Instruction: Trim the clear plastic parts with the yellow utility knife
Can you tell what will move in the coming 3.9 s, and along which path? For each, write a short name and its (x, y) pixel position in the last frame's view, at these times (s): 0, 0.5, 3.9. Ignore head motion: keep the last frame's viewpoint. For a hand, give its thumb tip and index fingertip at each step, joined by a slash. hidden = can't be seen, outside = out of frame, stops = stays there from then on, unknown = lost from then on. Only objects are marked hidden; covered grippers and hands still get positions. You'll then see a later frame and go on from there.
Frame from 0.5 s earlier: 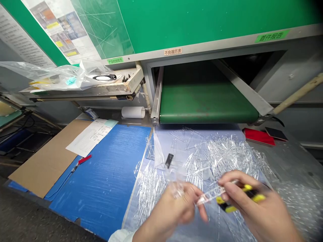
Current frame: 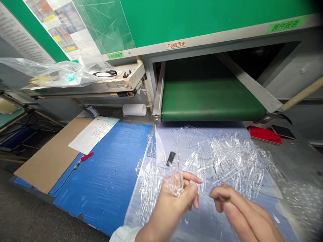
yellow utility knife: (228, 201) (220, 201) (185, 167)
bunch of clear plastic parts: (176, 184) (183, 192) (174, 200)
left hand: (199, 181)/(199, 185) (208, 190)/(202, 195) (173, 201)/(184, 202)
right hand: (217, 198)/(211, 204) (210, 197)/(207, 204) (171, 171)/(180, 177)

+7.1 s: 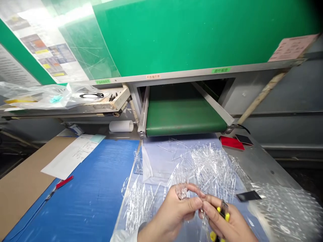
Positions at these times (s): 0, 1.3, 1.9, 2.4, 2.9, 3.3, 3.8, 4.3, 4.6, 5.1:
yellow utility knife: hidden (192, 204) (193, 208) (192, 206) (220, 176) (203, 169) (195, 165) (190, 196) (191, 201) (192, 210)
bunch of clear plastic parts: (182, 191) (161, 198) (162, 201) (163, 201) (168, 210) (161, 201) (157, 196) (170, 199) (165, 199) (164, 202)
left hand: (203, 200)/(199, 197) (175, 194)/(176, 199) (177, 198)/(175, 203) (177, 198)/(174, 210) (183, 209)/(178, 225) (170, 196)/(167, 202) (169, 193)/(167, 197) (187, 199)/(186, 203) (180, 196)/(180, 203) (179, 200)/(176, 219)

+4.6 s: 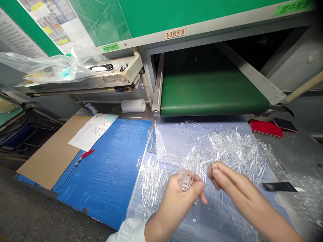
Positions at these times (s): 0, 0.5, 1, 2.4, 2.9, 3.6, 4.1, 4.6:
yellow utility knife: (220, 186) (220, 194) (222, 195) hidden (265, 225) (245, 197) (245, 199) (267, 241)
bunch of clear plastic parts: (186, 179) (187, 182) (188, 182) (192, 192) (192, 201) (186, 208) (203, 196) (192, 185)
left hand: (205, 179)/(203, 185) (205, 183)/(201, 201) (206, 183)/(201, 203) (215, 202)/(208, 216) (201, 191)/(201, 197) (198, 199)/(199, 210) (223, 199)/(230, 208) (209, 182)/(206, 191)
right hand: (209, 170)/(211, 184) (205, 190)/(207, 203) (206, 190)/(210, 204) unknown

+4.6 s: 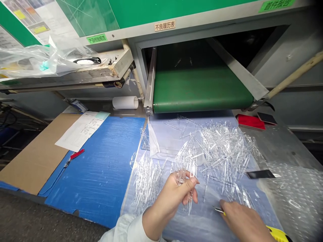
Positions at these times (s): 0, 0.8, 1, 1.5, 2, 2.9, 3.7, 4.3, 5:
yellow utility knife: (250, 224) (218, 198) (217, 198) (217, 198) (218, 198) (227, 162) (217, 174) (215, 181) (214, 190)
bunch of clear plastic parts: (183, 179) (182, 185) (182, 185) (182, 187) (183, 189) (173, 186) (181, 173) (178, 176) (177, 178)
left hand: (198, 176)/(196, 184) (203, 189)/(199, 197) (203, 188)/(197, 200) (202, 190)/(197, 200) (202, 190)/(197, 200) (190, 185)/(188, 194) (199, 175)/(197, 178) (198, 177)/(196, 183) (198, 180)/(196, 187)
right hand: (228, 210)/(223, 216) (204, 195)/(204, 206) (203, 193)/(203, 205) (204, 193)/(203, 207) (203, 192)/(203, 207) (204, 157)/(206, 156) (196, 156)/(204, 166) (199, 171)/(199, 180) (198, 185)/(201, 199)

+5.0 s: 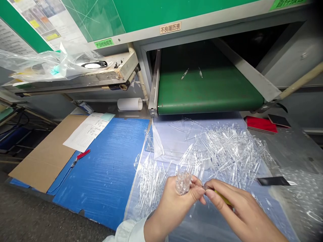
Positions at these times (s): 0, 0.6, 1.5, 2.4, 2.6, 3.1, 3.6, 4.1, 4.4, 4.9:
yellow utility knife: (222, 197) (225, 183) (208, 179) (214, 186) (213, 186) (220, 191) (227, 195) (224, 215) (211, 190) (215, 194)
bunch of clear plastic parts: (183, 183) (188, 191) (168, 200) (184, 186) (184, 185) (180, 183) (183, 188) (173, 177) (172, 177) (177, 183)
left hand: (206, 186)/(203, 193) (212, 204)/(209, 209) (179, 195)/(181, 201) (208, 197)/(197, 194) (209, 196)/(197, 195) (206, 191)/(196, 191) (213, 203)/(203, 204) (191, 172)/(192, 174) (195, 177)/(194, 176) (198, 185)/(195, 189)
right hand: (205, 190)/(209, 206) (208, 180)/(209, 180) (187, 172)/(187, 167) (198, 169)/(195, 175) (196, 170)/(196, 177) (210, 168)/(203, 183) (205, 184)/(201, 177) (205, 195)/(206, 202) (210, 189)/(203, 196) (203, 190)/(198, 197)

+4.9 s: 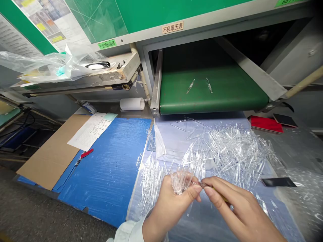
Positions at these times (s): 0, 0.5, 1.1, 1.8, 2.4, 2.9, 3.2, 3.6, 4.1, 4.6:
yellow utility knife: (218, 194) (220, 194) (253, 191) (265, 212) (257, 174) (238, 192) (229, 192) (238, 182) (228, 203) (222, 186)
bunch of clear plastic parts: (180, 182) (181, 183) (191, 198) (196, 208) (193, 214) (196, 176) (191, 171) (188, 171) (181, 169) (184, 175)
clear plastic part: hidden hidden hidden hidden hidden (220, 196) (210, 200) (207, 195) (189, 171) (196, 175)
left hand: (201, 184)/(198, 188) (202, 185)/(199, 194) (209, 201)/(202, 209) (198, 189)/(207, 198) outside/(210, 232) (219, 182)/(215, 181) (212, 175)/(206, 180) (210, 177)/(209, 188) (198, 164)/(202, 171) (204, 175)/(201, 178)
right hand: (206, 189)/(201, 196) (205, 188)/(202, 198) (241, 170)/(235, 172) (254, 206)/(260, 217) (221, 170)/(221, 166) (214, 189)/(230, 202) (204, 188)/(218, 204) (219, 166)/(217, 173) (199, 210)/(199, 201) (208, 183)/(206, 192)

